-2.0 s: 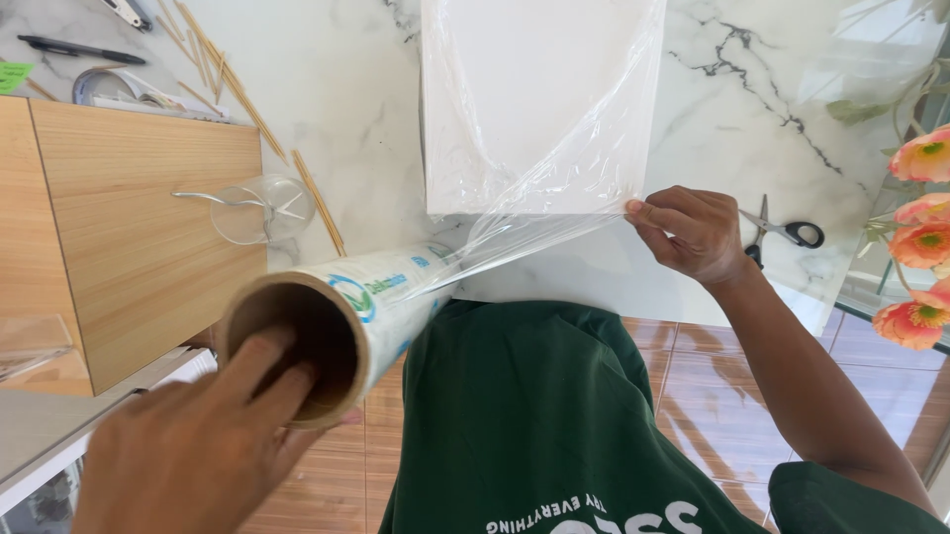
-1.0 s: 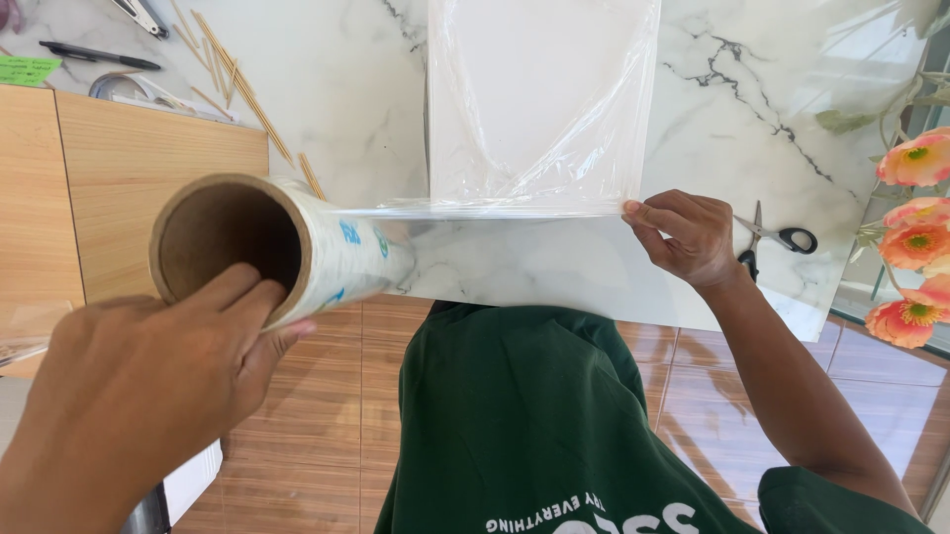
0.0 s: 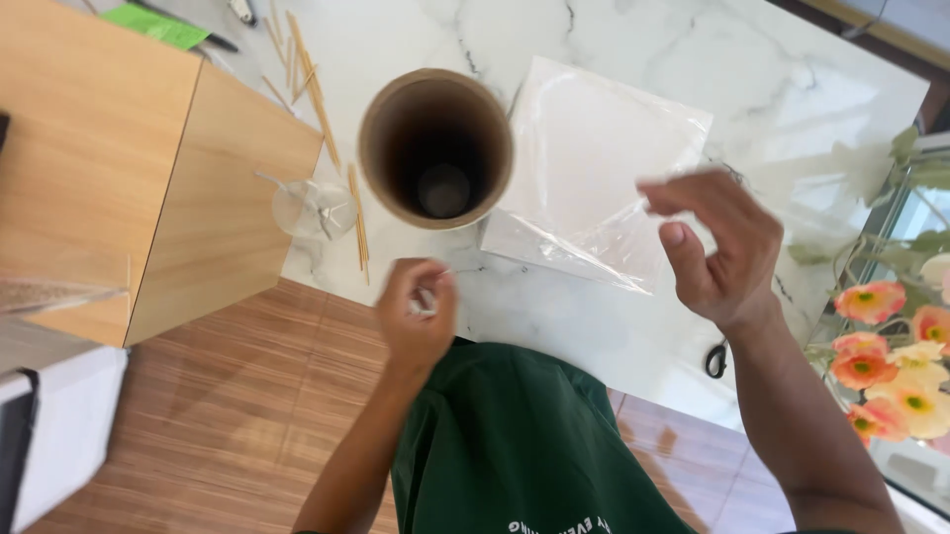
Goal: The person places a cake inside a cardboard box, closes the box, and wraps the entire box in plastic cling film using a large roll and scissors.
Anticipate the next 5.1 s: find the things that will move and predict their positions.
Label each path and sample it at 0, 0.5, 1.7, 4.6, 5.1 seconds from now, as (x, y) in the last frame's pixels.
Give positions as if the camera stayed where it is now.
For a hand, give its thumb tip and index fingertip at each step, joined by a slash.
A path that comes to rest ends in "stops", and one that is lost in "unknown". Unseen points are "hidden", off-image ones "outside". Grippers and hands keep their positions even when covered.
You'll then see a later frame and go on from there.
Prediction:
large roll of cling film: (438, 156) (455, 172) (423, 173) hidden hidden
white cardboard cake box with film: (597, 175) (567, 219) (554, 189) (535, 156) (553, 140)
left hand: (445, 274)/(434, 266) (487, 246)/(475, 247) (488, 246)/(475, 249) (489, 223)/(472, 224) (490, 215)/(478, 205)
right hand: (657, 216)/(647, 195) (418, 114)/(393, 110) (364, 125)/(330, 94) unknown

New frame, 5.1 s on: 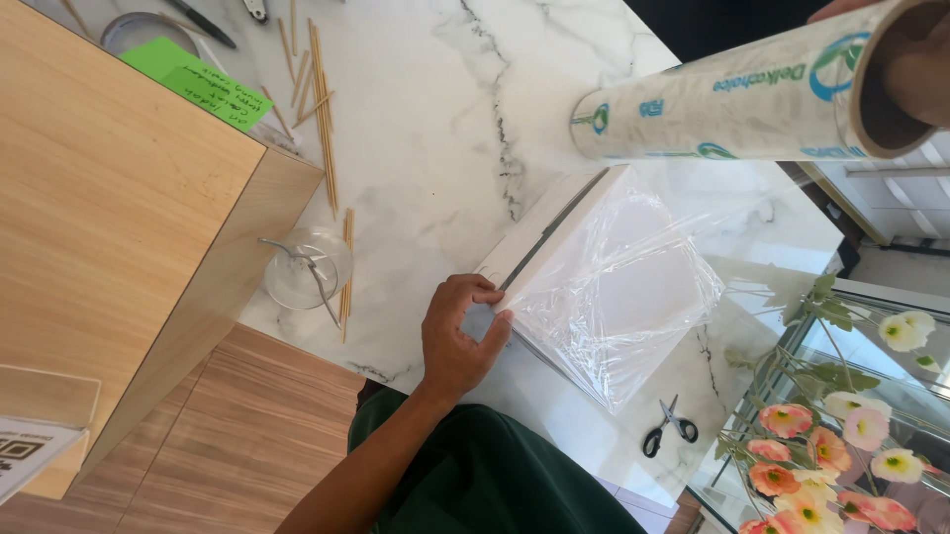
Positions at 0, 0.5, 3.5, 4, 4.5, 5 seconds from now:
large roll of cling film: hidden (788, 141) hidden hidden (814, 328) (814, 328)
white cardboard cake box with film: (612, 288) (616, 286) (593, 295) (582, 289) (621, 324) (621, 324)
left hand: (507, 314)/(496, 301) (513, 308)/(502, 290) (567, 184)/(564, 181) (563, 175)/(567, 174) (787, 327)/(846, 268) (835, 313)/(859, 283)

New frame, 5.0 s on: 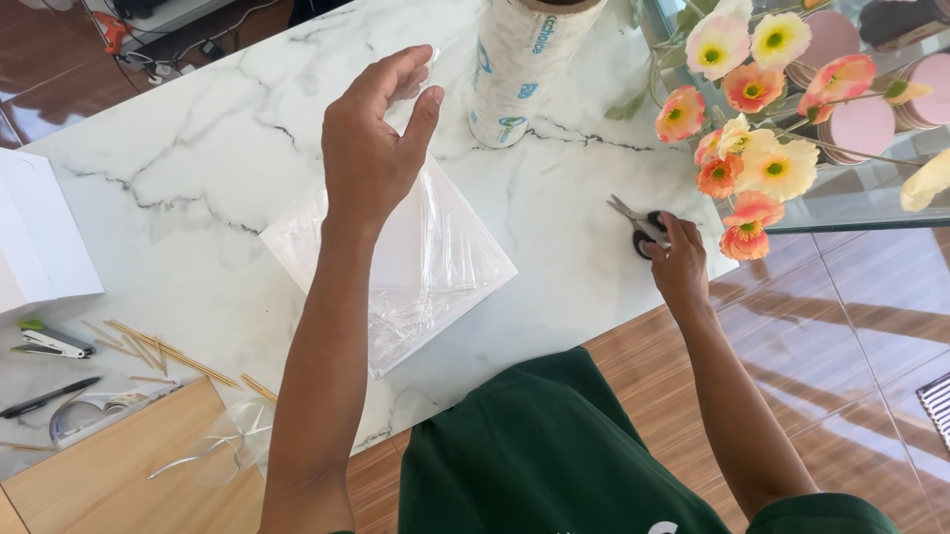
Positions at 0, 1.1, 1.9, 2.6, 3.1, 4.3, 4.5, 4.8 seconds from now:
black-handled scissors: (641, 224) (427, 71) hidden hidden hidden hidden hidden (417, 51)
left hand: (441, 94)/(426, 52) (428, 74)/(425, 75) (418, 103)/(418, 106) (420, 164)/(420, 166) (428, 260)/(426, 256) (424, 286)/(421, 275) (429, 286)/(425, 275) (424, 286)/(422, 281)
right hand: (648, 246)/(661, 219) (509, 41)/(500, 27) (496, 73)/(478, 50) (483, 103)/(461, 74) (472, 114)/(456, 90) (440, 90)/(439, 81) outside (420, 91)/(432, 37)

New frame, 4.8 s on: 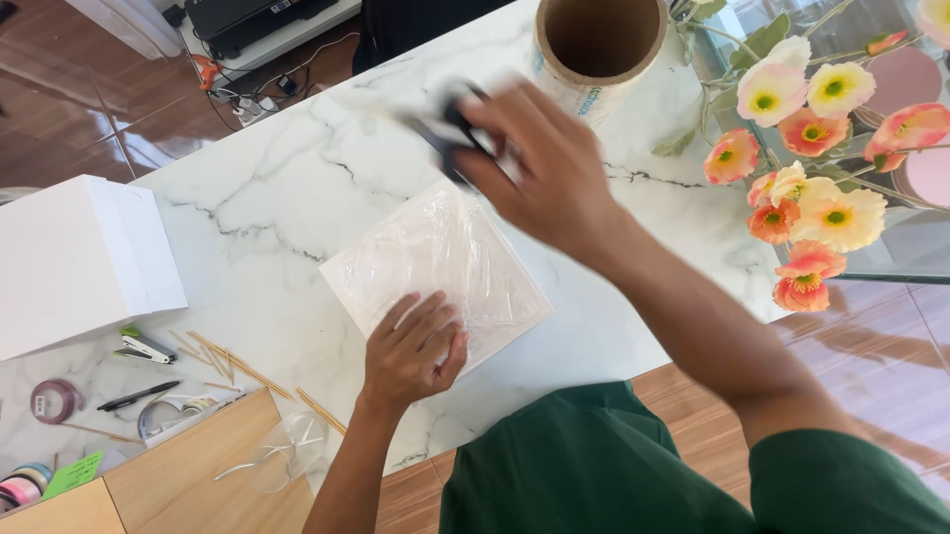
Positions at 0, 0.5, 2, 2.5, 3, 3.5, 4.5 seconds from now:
black-handled scissors: (453, 133) (658, 274) (538, 373) stops
left hand: (458, 324)/(456, 319) (463, 195)/(444, 186) (410, 275)/(384, 257) (394, 286)/(382, 258) (474, 290)/(457, 289) (472, 278)/(467, 282) (400, 290)/(360, 249)
right hand: (459, 154)/(470, 109) (641, 294)/(650, 287) (435, 245)/(416, 213) (467, 279)/(451, 271) (489, 242)/(463, 249) (481, 276)/(476, 269) (475, 278)/(453, 258)

